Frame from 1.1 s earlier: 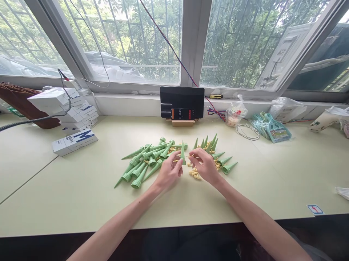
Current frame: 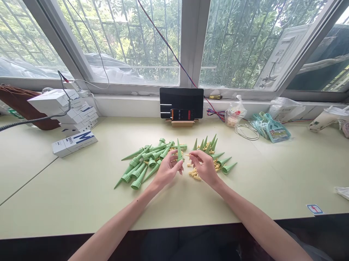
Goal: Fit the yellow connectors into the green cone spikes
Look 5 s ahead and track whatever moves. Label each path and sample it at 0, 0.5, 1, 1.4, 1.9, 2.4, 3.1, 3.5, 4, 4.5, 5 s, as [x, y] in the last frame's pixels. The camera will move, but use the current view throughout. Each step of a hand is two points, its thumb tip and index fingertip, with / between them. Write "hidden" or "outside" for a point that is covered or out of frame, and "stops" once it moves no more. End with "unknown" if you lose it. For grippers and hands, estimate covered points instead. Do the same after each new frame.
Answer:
small yellow connector: [188, 154] [187, 156] [186, 157] [186, 158] [186, 159] stops
left hand: [185, 159]/[181, 151] [185, 161]/[181, 152] [186, 162]/[182, 153] [186, 162]/[182, 153] [186, 164]/[182, 154] [186, 164]/[183, 155] [187, 165]/[184, 155] [186, 163]/[183, 154] [186, 164]/[183, 155] stops
right hand: [191, 155]/[188, 157] [191, 156]/[187, 157] [189, 158]/[186, 157] [189, 157]/[187, 157] [188, 158]/[186, 159] [188, 159]/[188, 162] [188, 159]/[187, 164] [185, 163]/[185, 160] [186, 162]/[186, 162] [187, 162]/[187, 165] [187, 161]/[189, 167]

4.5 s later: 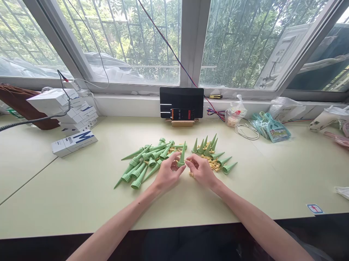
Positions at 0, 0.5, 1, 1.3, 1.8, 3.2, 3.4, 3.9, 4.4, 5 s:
left hand: [186, 165]/[184, 155] [185, 166]/[184, 155] [186, 167]/[186, 154] [186, 167]/[188, 155] [187, 167]/[187, 155] [185, 161]/[184, 155] [185, 163]/[184, 155] [185, 164]/[184, 156] [185, 162]/[185, 155] [182, 158]/[181, 155]
right hand: [187, 161]/[187, 165] [188, 161]/[189, 167] [189, 158]/[195, 167] [188, 157]/[193, 166] [189, 155]/[191, 162] [190, 159]/[187, 163] [190, 159]/[191, 167] [188, 159]/[190, 168] [188, 159]/[190, 168] [186, 162]/[185, 161]

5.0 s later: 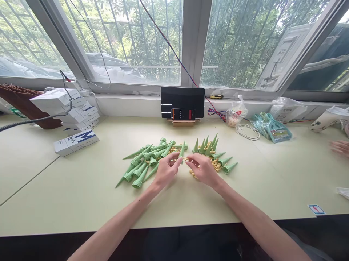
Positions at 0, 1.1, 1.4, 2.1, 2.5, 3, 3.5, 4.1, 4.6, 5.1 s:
green cone spike: [182, 152] [187, 157] [188, 159] [185, 155] [185, 151] [186, 153] [187, 157] [187, 156] [186, 153] [187, 156]
left hand: [183, 158]/[182, 155] [185, 164]/[185, 158] [185, 165]/[188, 159] [187, 162]/[187, 158] [184, 160]/[185, 156] [186, 163]/[185, 156] [185, 164]/[187, 157] [186, 164]/[188, 156] [184, 159]/[184, 156] [185, 161]/[186, 162]
right hand: [187, 162]/[186, 161] [188, 160]/[192, 169] [189, 160]/[192, 169] [188, 157]/[190, 164] [187, 160]/[189, 165] [190, 160]/[191, 166] [188, 159]/[192, 169] [189, 157]/[194, 168] [190, 157]/[190, 164] [189, 160]/[192, 169]

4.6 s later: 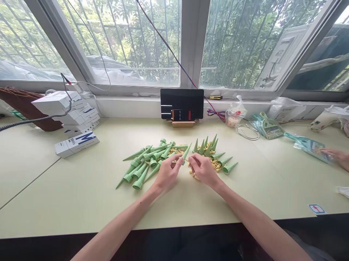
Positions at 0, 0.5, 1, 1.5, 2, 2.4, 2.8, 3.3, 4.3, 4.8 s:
green cone spike: [186, 154] [187, 157] [187, 157] [189, 158] [190, 161] [187, 157] [185, 153] stops
left hand: [184, 159]/[184, 157] [185, 161]/[186, 163] [186, 164]/[187, 163] [188, 166]/[189, 160] [187, 165]/[191, 160] [185, 162]/[188, 157] [184, 160]/[184, 155] [185, 162]/[185, 157] stops
right hand: [189, 158]/[190, 165] [189, 160]/[192, 170] [189, 159]/[192, 168] [189, 160]/[195, 167] [191, 165]/[198, 167] [189, 157]/[190, 166] [186, 162]/[187, 165] [188, 162]/[191, 170] [189, 156]/[190, 167] [188, 161]/[189, 168]

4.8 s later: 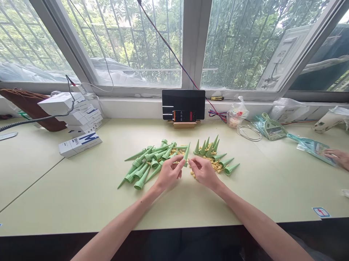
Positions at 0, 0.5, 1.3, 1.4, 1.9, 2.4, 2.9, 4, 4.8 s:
left hand: [186, 161]/[187, 160] [187, 163]/[187, 160] [188, 165]/[188, 161] [188, 163]/[189, 160] [189, 166]/[191, 172] [188, 166]/[188, 175] [189, 166]/[189, 175] [187, 162]/[190, 162] [187, 166]/[185, 157]
right hand: [189, 161]/[190, 168] [189, 161]/[192, 170] [190, 160]/[193, 170] [190, 161]/[194, 170] [187, 165]/[195, 173] [187, 166]/[194, 172] [187, 167]/[195, 172] [187, 164]/[196, 172] [193, 157]/[199, 167]

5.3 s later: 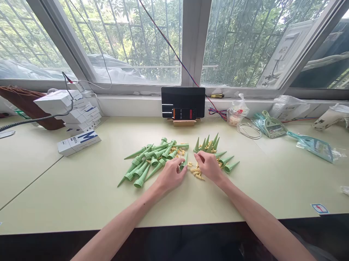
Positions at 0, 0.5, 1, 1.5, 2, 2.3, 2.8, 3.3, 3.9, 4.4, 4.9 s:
left hand: [187, 166]/[187, 163] [185, 163]/[186, 164] [189, 172]/[187, 179] [183, 162]/[180, 172] [188, 166]/[188, 166] stops
right hand: [195, 154]/[200, 163] [195, 158]/[194, 160] [191, 164]/[190, 165] [194, 161]/[193, 165] [192, 156]/[189, 157] [190, 157]/[191, 159] [189, 160]/[189, 160] [190, 159]/[187, 164] [190, 157]/[191, 164] [190, 157]/[191, 165] [190, 158]/[188, 160]

